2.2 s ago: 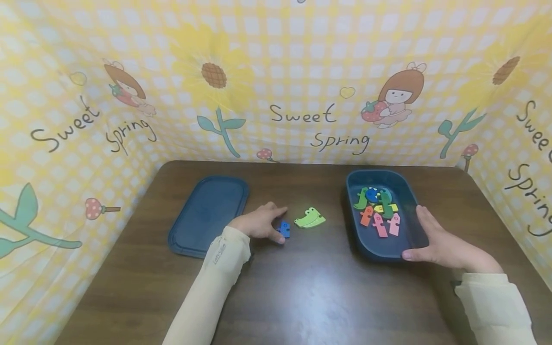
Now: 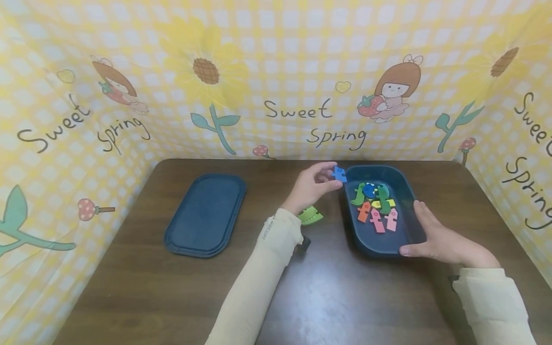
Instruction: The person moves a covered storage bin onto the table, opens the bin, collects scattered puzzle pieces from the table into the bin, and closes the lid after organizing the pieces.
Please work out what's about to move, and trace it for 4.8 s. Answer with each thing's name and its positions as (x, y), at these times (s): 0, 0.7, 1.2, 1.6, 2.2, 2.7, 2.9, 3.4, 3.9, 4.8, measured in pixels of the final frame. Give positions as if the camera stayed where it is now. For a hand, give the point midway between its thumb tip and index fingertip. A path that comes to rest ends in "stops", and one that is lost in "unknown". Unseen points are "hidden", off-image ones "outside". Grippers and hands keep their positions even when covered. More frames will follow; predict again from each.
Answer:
small blue puzzle piece: (339, 174) (382, 170) (407, 174) (418, 175) (401, 231) (397, 243) stops
left hand: (328, 173) (370, 167) (394, 173) (407, 175) (391, 227) (391, 232) (395, 222) (368, 176) (322, 189) (303, 213)

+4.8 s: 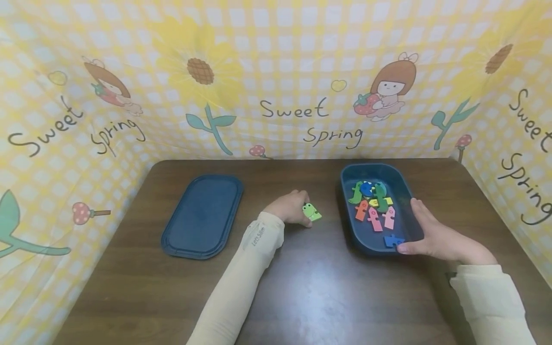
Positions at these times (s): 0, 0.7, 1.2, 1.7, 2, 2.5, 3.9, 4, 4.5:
light green crocodile head puzzle piece: (310, 213) (313, 199) (323, 188) (345, 181) (366, 181) (394, 185) (363, 236) stops
left hand: (301, 213) (307, 197) (317, 187) (341, 180) (362, 181) (387, 181) (380, 225) (384, 221) (370, 175)

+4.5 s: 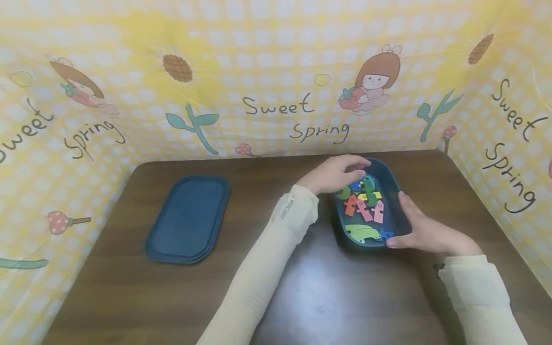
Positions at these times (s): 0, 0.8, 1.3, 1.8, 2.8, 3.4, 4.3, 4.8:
dark blue storage bin: (369, 204) (369, 204) (358, 206) (337, 207) (338, 206) (315, 209) (276, 228) (275, 228)
left hand: (357, 171) (293, 178) (227, 186) (189, 189) (289, 173) (262, 187) (223, 232) (207, 221)
right hand: (382, 216) (382, 217) (373, 214) (357, 211) (367, 221) (355, 206) (322, 202) (323, 203)

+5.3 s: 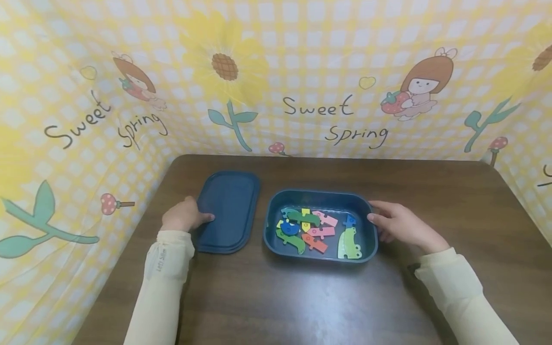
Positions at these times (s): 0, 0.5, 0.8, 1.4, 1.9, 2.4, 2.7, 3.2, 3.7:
dark blue bin lid: (224, 212) (227, 193) (255, 176) (312, 219) (323, 226) (319, 223) stops
left hand: (194, 208) (201, 188) (222, 194) (283, 231) (302, 252) (300, 251) (298, 239) (280, 218) (281, 215)
right hand: (356, 211) (356, 212) (356, 212) (364, 196) (359, 204) (355, 203) (352, 206) (343, 228) (341, 227)

